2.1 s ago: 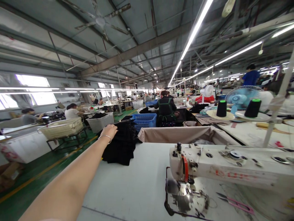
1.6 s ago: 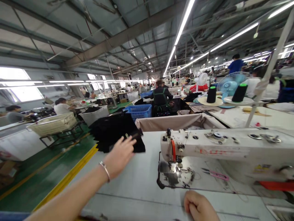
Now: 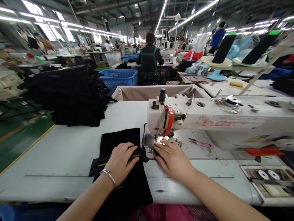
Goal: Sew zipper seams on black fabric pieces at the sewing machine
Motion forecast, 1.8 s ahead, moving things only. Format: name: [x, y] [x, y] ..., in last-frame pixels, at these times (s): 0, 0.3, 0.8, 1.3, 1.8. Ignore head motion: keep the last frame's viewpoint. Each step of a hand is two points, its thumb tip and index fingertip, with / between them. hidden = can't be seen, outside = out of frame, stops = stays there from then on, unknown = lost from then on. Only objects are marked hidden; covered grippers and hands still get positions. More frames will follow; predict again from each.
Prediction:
black fabric piece with zipper: [123, 169] [123, 169] [123, 166] [125, 168] [138, 194]
left hand: [137, 157]/[138, 148] [141, 153]/[148, 144] [150, 148]/[154, 142] [132, 161]/[135, 150] [132, 182]/[136, 177]
right hand: [157, 157]/[154, 148] [157, 159]/[150, 153] [179, 150]/[175, 154] [178, 151]/[174, 156] [152, 192]/[155, 183]

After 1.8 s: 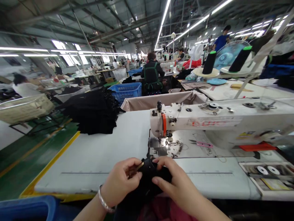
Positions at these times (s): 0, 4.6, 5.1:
black fabric piece with zipper: [146, 181] [141, 166] [146, 150]
left hand: [141, 172]/[144, 169] [156, 147]/[156, 148] unknown
right hand: [157, 180]/[159, 172] [160, 164]/[151, 158] [160, 154]/[155, 146]

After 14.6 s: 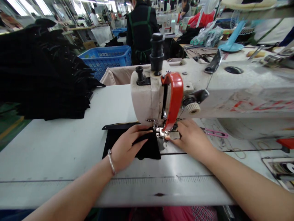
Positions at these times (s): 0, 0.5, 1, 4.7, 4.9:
left hand: [145, 139]/[152, 132] [147, 151]/[159, 143] [154, 150]/[159, 145] unknown
right hand: [170, 136]/[171, 131] [165, 164]/[156, 162] [168, 164]/[159, 161] unknown

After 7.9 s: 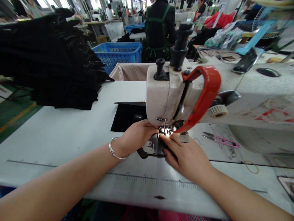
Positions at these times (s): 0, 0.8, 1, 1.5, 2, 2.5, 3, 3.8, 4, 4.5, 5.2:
black fabric piece with zipper: [136, 118] [133, 119] [130, 123] [137, 161] [140, 165] [145, 162] [136, 152] [145, 164] [144, 162] stops
left hand: [157, 131]/[160, 132] [153, 129]/[159, 129] [146, 131]/[153, 131] [148, 142]/[158, 141] [151, 146]/[158, 144] [138, 145]/[131, 136] [129, 147]/[133, 152] [132, 180]/[152, 162] [132, 188]/[158, 174] [136, 160]/[135, 157] [138, 184]/[158, 163]
right hand: [166, 150]/[162, 136] [167, 150]/[161, 138] [167, 151]/[162, 140] [167, 154]/[158, 140] [169, 154]/[160, 141] [169, 153]/[161, 143] [162, 154]/[159, 148] [166, 207]/[155, 192] [164, 206]/[158, 197] [170, 161]/[158, 144] [171, 161]/[161, 151]

